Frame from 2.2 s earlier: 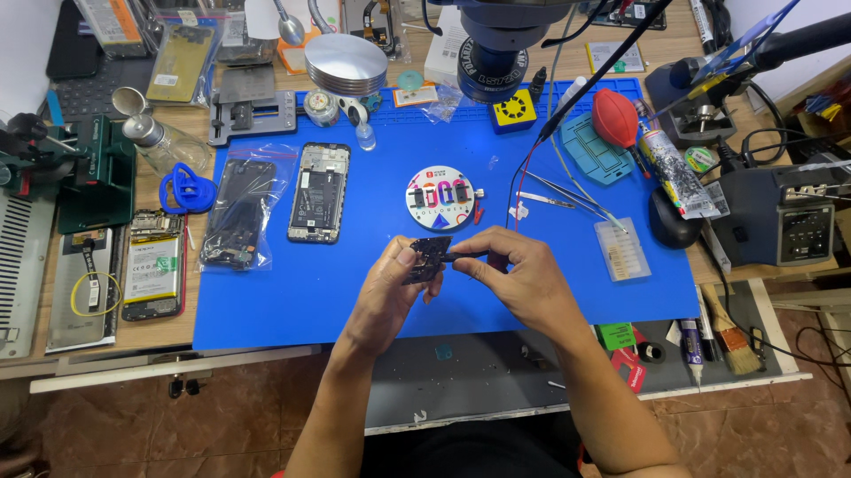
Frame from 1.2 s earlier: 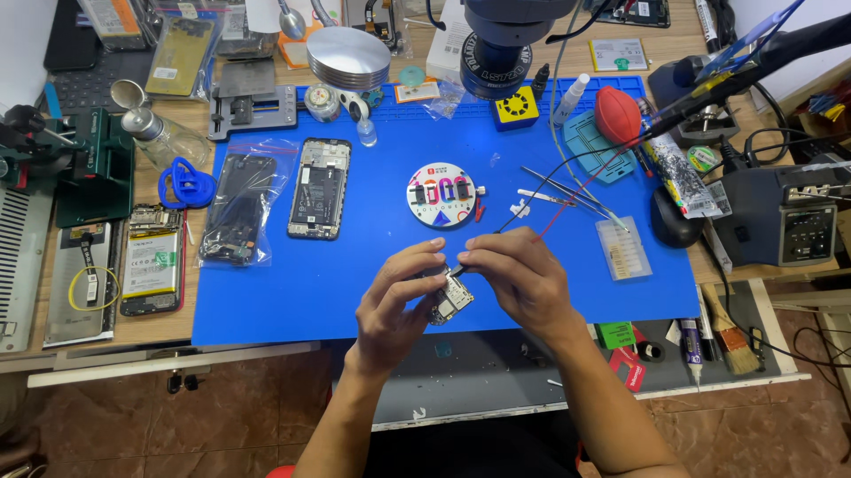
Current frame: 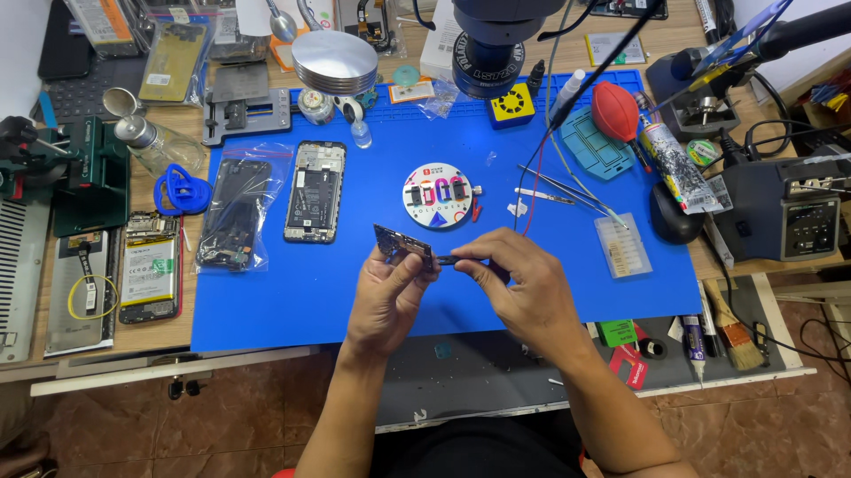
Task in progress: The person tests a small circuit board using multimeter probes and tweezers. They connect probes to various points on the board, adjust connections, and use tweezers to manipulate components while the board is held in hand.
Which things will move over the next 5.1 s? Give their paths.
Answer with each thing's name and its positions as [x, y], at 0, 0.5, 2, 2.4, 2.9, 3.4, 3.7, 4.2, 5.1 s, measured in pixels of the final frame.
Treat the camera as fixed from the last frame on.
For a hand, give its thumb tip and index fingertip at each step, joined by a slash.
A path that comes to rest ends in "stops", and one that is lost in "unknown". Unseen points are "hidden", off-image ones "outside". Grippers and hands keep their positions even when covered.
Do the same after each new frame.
small phone circuit board: [404, 250] [417, 290] [399, 260] [402, 258] [422, 262] [448, 269] [448, 270] [458, 277] [451, 271]
black test lead clip: [449, 259] [457, 260] [454, 249] [448, 238] [460, 241] [476, 219] [479, 219] [469, 228] [456, 223]
red test lead clip: hidden hidden hidden hidden [486, 247] [478, 231] [475, 237] [471, 242] [460, 257]
left hand: [416, 254]/[413, 246] [433, 285]/[424, 285] [423, 262]/[410, 249] [405, 255]/[409, 249] [425, 261]/[432, 249] [420, 262]/[457, 244] [425, 263]/[461, 246] [443, 280]/[468, 247] [434, 275]/[452, 242]
right hand: [456, 257]/[450, 253] [464, 256]/[459, 254] [460, 258]/[456, 233] [526, 246]/[572, 202] [491, 246]/[479, 238] [482, 229]/[474, 237] [476, 232]/[473, 248] [472, 239]/[470, 228] [458, 262]/[464, 252]

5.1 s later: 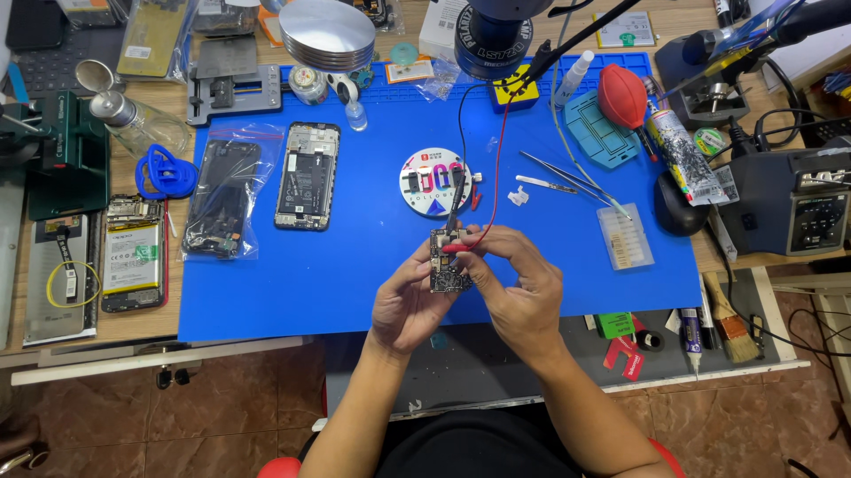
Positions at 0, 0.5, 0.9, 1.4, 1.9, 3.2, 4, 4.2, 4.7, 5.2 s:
small phone circuit board: [448, 260] [449, 256] [450, 255] [449, 255] [449, 255] [452, 260] [453, 259] [455, 260] [459, 254] [455, 244]
black test lead clip: [455, 210] [455, 204] [456, 202] [456, 202] [455, 202] [450, 206] [447, 200] [438, 202] [431, 199] [427, 196]
red test lead clip: [459, 247] [455, 241] [453, 240] [453, 240] [454, 241] [461, 243] [475, 238] [475, 237] [481, 230] [473, 217]
left hand: [431, 264]/[450, 229] [432, 257]/[451, 224] [433, 257]/[451, 225] [434, 255]/[452, 224] [435, 256]/[453, 223] [438, 262]/[452, 227] [448, 243]/[450, 215] [453, 243]/[459, 219] [468, 239]/[459, 229] [461, 231]/[441, 224]
right hand: [457, 252]/[464, 241] [456, 245]/[462, 241] [454, 243]/[460, 241] [455, 243]/[461, 241] [456, 244]/[462, 241] [467, 243]/[472, 237] [481, 237]/[481, 225] [485, 235]/[481, 224] [488, 227]/[476, 218] [478, 228]/[466, 218]

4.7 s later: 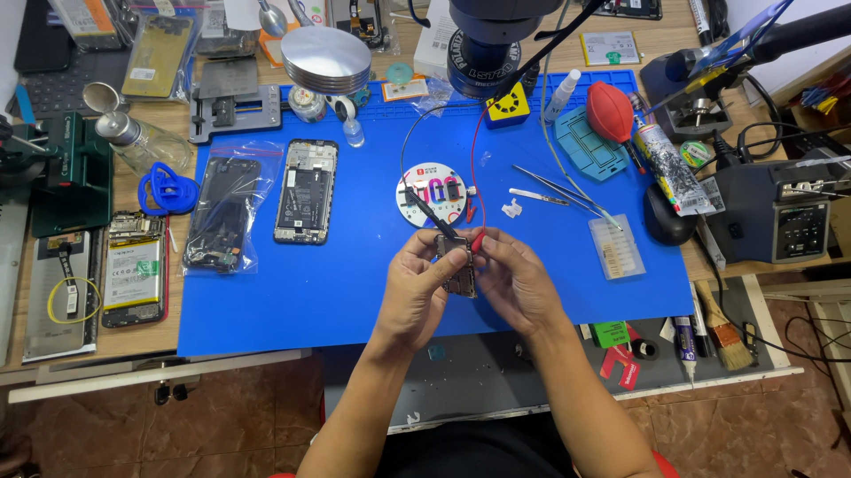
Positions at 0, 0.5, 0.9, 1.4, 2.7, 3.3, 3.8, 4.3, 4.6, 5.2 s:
small phone circuit board: [456, 266] [452, 256] [440, 243] [435, 240] [443, 240] stops
black test lead clip: [428, 212] [424, 210] [415, 198] [410, 197] [413, 193] [420, 192] stops
red test lead clip: [477, 242] [469, 229] [453, 218] [446, 212] [445, 208] stops
long metal tweezers: [558, 189] [558, 189] [550, 180] [587, 198] [554, 243] [569, 237] [578, 228] [562, 221] [550, 205] [547, 234]
left hand: [464, 251]/[456, 241] [457, 242]/[438, 236] [451, 228]/[431, 223] [446, 224]/[428, 217] [458, 221]/[438, 210] [462, 220]/[442, 211] [466, 218]/[447, 207] [462, 220]/[444, 209] stops
right hand: [484, 239]/[472, 230] [474, 240]/[463, 230] [538, 179]/[544, 168] [595, 182]/[594, 169] [542, 234]/[542, 234] [510, 230]/[508, 215] [527, 218]/[521, 212] [543, 209]/[513, 218] [553, 214]/[526, 206] [573, 241]/[537, 219]

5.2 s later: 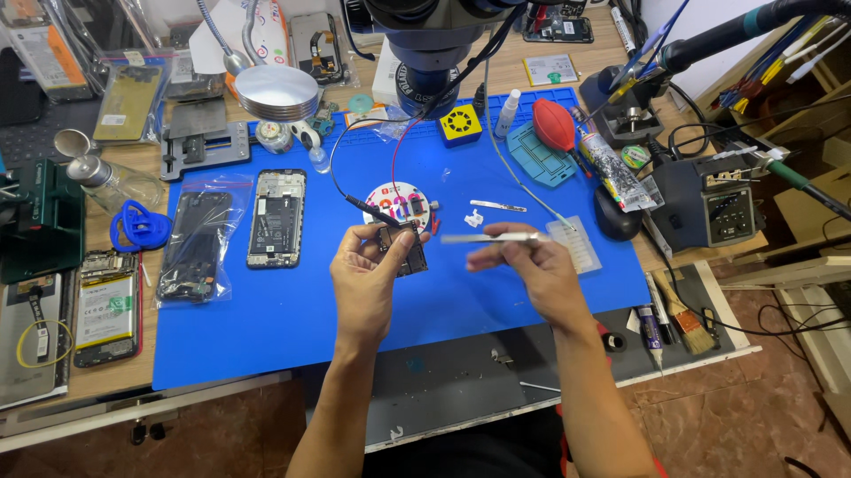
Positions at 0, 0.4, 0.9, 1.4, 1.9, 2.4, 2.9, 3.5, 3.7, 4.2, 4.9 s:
long metal tweezers: [495, 238] [495, 230] [493, 228] [490, 231] [492, 251] [494, 230] [498, 222] [510, 214] [509, 225] [517, 231] [515, 224]
right hand: [519, 242]/[488, 226] [500, 213]/[480, 204] [490, 199]/[478, 213] [487, 198]/[475, 209] [482, 201]/[470, 198] [478, 206]/[466, 211] [482, 200]/[468, 207] [477, 194]/[471, 196] [479, 208]/[483, 244] [497, 218]/[494, 211] [507, 197]/[495, 219]

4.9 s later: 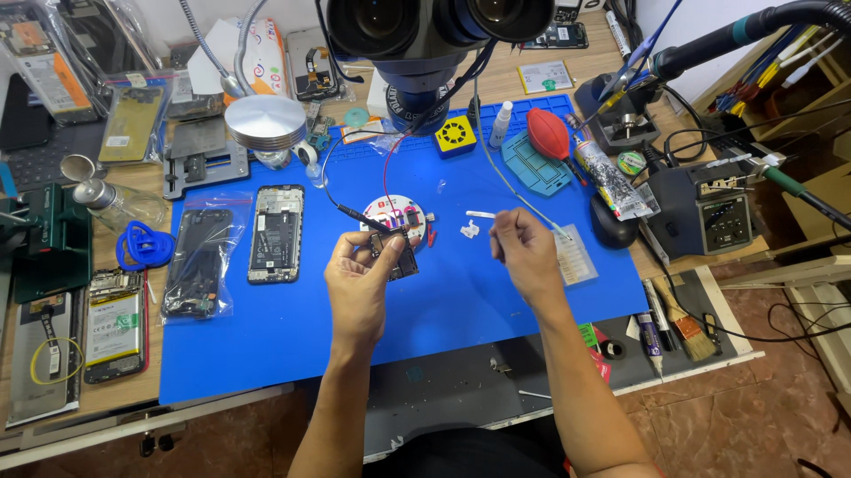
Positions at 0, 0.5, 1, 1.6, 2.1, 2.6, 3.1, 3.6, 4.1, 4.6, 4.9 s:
long metal tweezers: [508, 236] [504, 242] [482, 226] [473, 220] [471, 217] stops
right hand: [499, 210]/[488, 231] [501, 250]/[493, 258] [453, 229]/[450, 229] [432, 225]/[434, 223] [425, 224]/[427, 223] stops

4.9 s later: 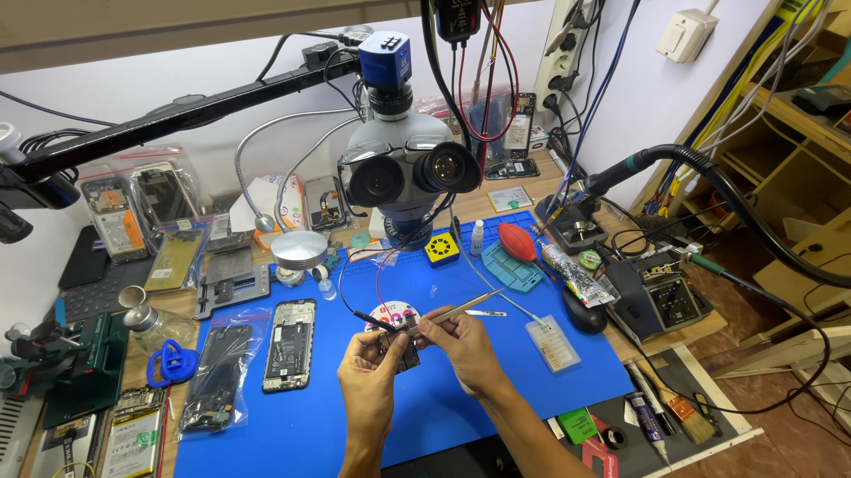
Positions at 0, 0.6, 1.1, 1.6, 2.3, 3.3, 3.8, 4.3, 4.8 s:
long metal tweezers: [459, 309] [458, 312] [472, 315] [480, 329] [473, 336] [473, 336] [475, 337] [471, 327] [463, 314]
right hand: [420, 322]/[420, 322] [423, 323]/[420, 322] [439, 325]/[434, 327] [446, 339]/[443, 341] [442, 349]/[438, 343] [441, 346]/[438, 342] [441, 345]/[437, 344] [433, 333]/[432, 329] [429, 318]/[424, 322]

